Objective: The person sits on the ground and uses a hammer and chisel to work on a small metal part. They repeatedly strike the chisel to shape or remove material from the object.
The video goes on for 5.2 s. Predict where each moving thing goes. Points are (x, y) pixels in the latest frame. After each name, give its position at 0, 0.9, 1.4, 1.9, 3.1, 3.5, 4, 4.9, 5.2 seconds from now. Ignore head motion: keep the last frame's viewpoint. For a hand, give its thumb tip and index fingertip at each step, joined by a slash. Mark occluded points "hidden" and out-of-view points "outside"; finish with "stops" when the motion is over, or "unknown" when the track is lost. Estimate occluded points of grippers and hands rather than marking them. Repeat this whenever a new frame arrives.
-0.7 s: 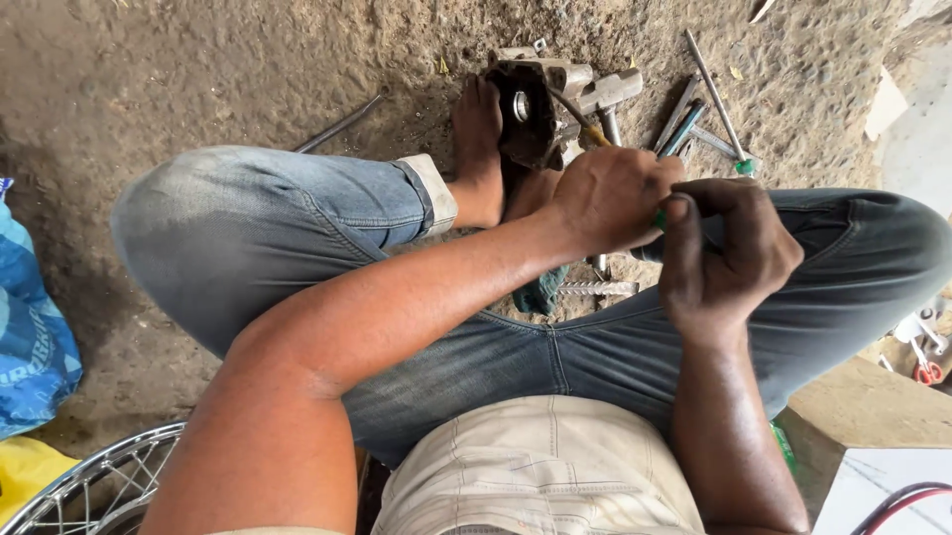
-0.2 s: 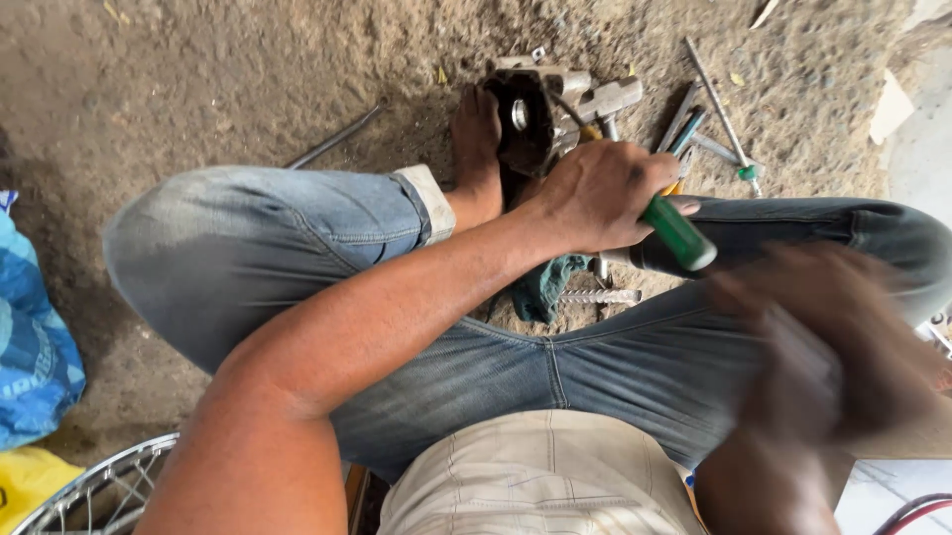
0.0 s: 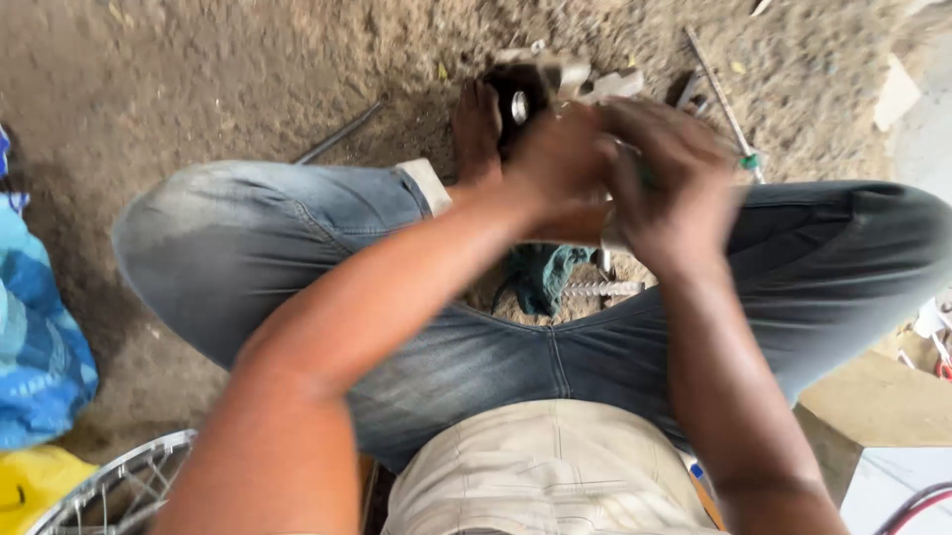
green-handled screwdriver with yellow shaft: (583, 125) (594, 185) (617, 176) (612, 168) (595, 152) (608, 185) (598, 168) (600, 195) (589, 157)
left hand: (670, 208)/(631, 193) (655, 229)/(635, 226) (664, 238)/(649, 219) (651, 197)/(643, 175) (638, 228)/(633, 200) (651, 227)/(645, 194) (638, 235)/(635, 206) (623, 245)/(621, 226) (607, 238)/(607, 232)
right hand: (603, 139)/(601, 105) (653, 269)/(674, 249) (653, 268)/(681, 263) (630, 226)/(649, 216) (627, 240)/(647, 230) (627, 247)/(645, 237) (624, 257)/(646, 245) (623, 262)/(648, 256) (623, 263)/(644, 258)

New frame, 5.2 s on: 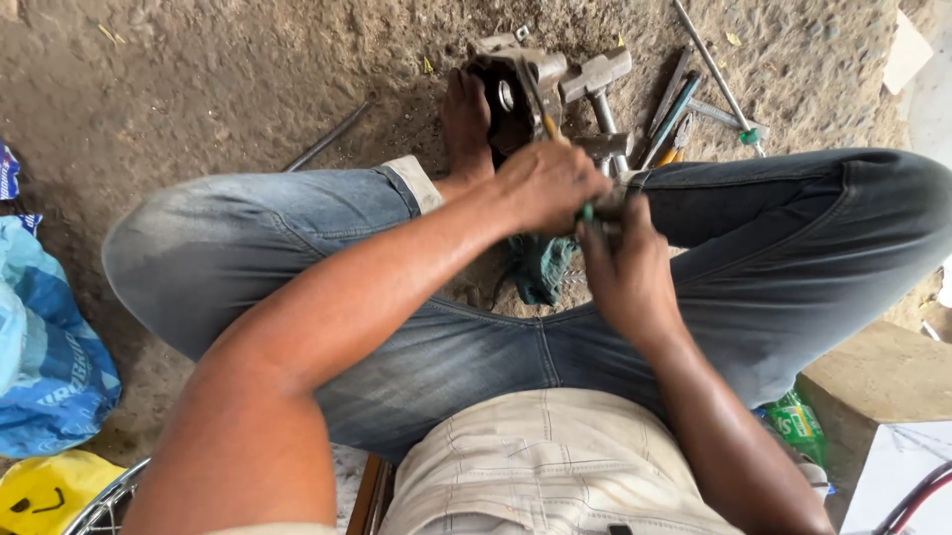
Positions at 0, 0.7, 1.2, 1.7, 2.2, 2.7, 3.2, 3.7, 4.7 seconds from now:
green-handled screwdriver with yellow shaft: (558, 138) (576, 171) (565, 163) (561, 174) (565, 212) (581, 250) (584, 250) (592, 238) (580, 260)
metal engine casing: (516, 97) (516, 97) (516, 97) (516, 97) (516, 97) (522, 136) (501, 143) (484, 121) (472, 121)
left hand: (586, 218)/(585, 211) (595, 241)/(595, 232) (599, 222)/(604, 196) (551, 230)/(573, 199) (569, 268)/(578, 254) (512, 213)/(565, 171) (482, 111)/(534, 66) (479, 119)/(463, 75) (468, 111)/(458, 33)
right hand: (595, 242)/(617, 235) (600, 264)/(624, 252) (579, 249)/(607, 236) (537, 253)/(570, 232) (559, 315)/(590, 301) (556, 303)/(596, 257) (564, 312)/(568, 273) (582, 308)/(584, 265) (577, 305)/(573, 277)

